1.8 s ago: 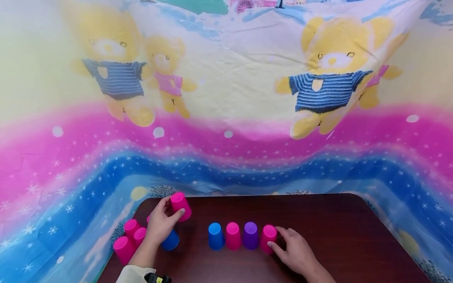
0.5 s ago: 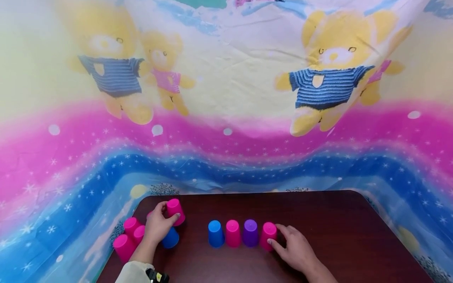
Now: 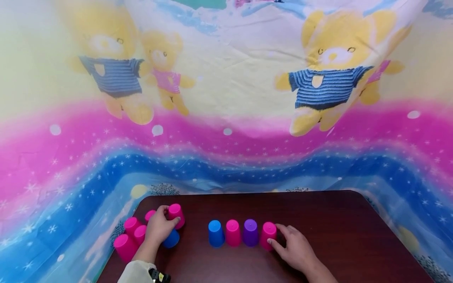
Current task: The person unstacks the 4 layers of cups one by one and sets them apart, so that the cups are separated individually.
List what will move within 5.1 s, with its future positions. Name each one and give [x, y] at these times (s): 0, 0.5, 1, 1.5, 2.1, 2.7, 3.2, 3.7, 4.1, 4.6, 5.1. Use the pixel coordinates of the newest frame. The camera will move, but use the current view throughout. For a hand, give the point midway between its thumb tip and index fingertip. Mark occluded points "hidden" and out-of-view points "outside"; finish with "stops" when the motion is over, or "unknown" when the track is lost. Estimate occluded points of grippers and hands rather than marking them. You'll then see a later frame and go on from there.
blue plastic cup: [216, 233] [216, 233] [216, 233] [216, 233] [216, 233] [216, 233] [216, 233] [215, 233] [216, 233] [215, 233] [201, 233]
left hand: [175, 213] [175, 217] [176, 216] [177, 207] [187, 205] [202, 215] [215, 225] [220, 228] [220, 228] [218, 227] [204, 226]

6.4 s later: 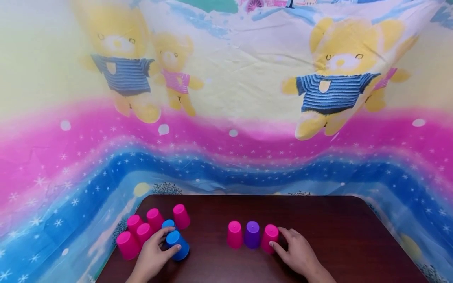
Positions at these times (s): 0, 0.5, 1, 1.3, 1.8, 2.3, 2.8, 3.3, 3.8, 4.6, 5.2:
blue plastic cup: [177, 245] [165, 251] [147, 258] [137, 262] [128, 264] stops
left hand: [179, 237] [168, 243] [149, 249] [138, 253] [128, 255] [130, 256] [132, 247] [161, 237] [191, 234] [222, 229] [232, 226]

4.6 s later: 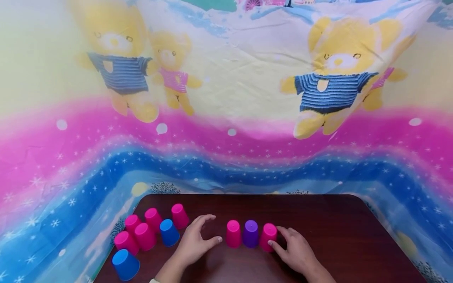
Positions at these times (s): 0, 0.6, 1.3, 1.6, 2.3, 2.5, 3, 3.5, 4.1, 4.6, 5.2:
pink plastic cup: [234, 233] [234, 233] [233, 233] [233, 234] [233, 234] [231, 234] [223, 236] [213, 239] [200, 243] [187, 247] [173, 250]
left hand: [221, 228] [231, 225] [238, 226] [239, 227] [238, 227] [235, 227] [227, 228] [216, 231] [202, 234] [191, 238] [175, 241]

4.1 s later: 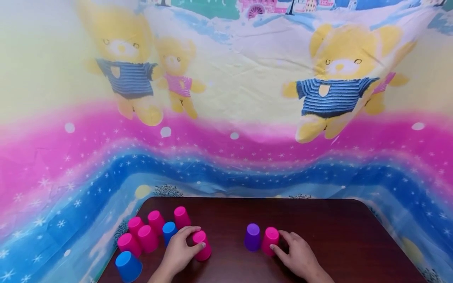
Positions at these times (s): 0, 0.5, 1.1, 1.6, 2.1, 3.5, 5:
pink plastic cup: [202, 245] [190, 249] [176, 252] [162, 254] stops
left hand: [204, 237] [193, 240] [178, 243] [164, 245] [158, 247] [172, 232] [231, 228]

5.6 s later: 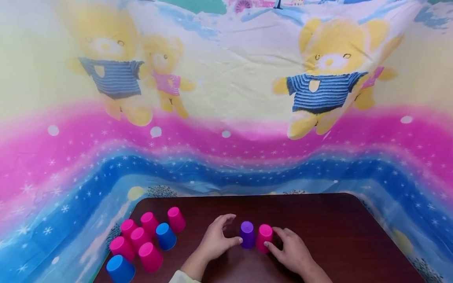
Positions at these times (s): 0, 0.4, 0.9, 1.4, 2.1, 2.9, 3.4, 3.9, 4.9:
purple plastic cup: [247, 234] [247, 234] [246, 235] [242, 235] [226, 236] [193, 248] [178, 251] [170, 254] [168, 253]
left hand: [241, 229] [250, 231] [252, 231] [247, 230] [230, 231] [196, 242] [181, 245] [173, 248] [168, 248]

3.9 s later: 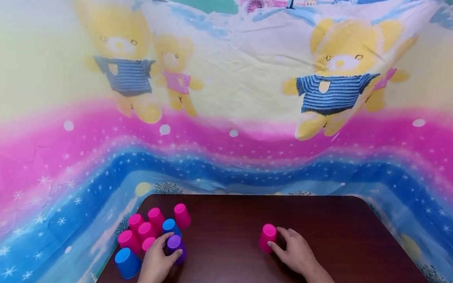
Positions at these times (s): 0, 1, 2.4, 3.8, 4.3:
pink plastic cup: [268, 237] [267, 238] [238, 238] [173, 276] [165, 277]
left hand: [179, 243] [174, 243] [156, 259] [150, 261] [150, 260]
right hand: [274, 237] [271, 236] [241, 236] [173, 276] [166, 278]

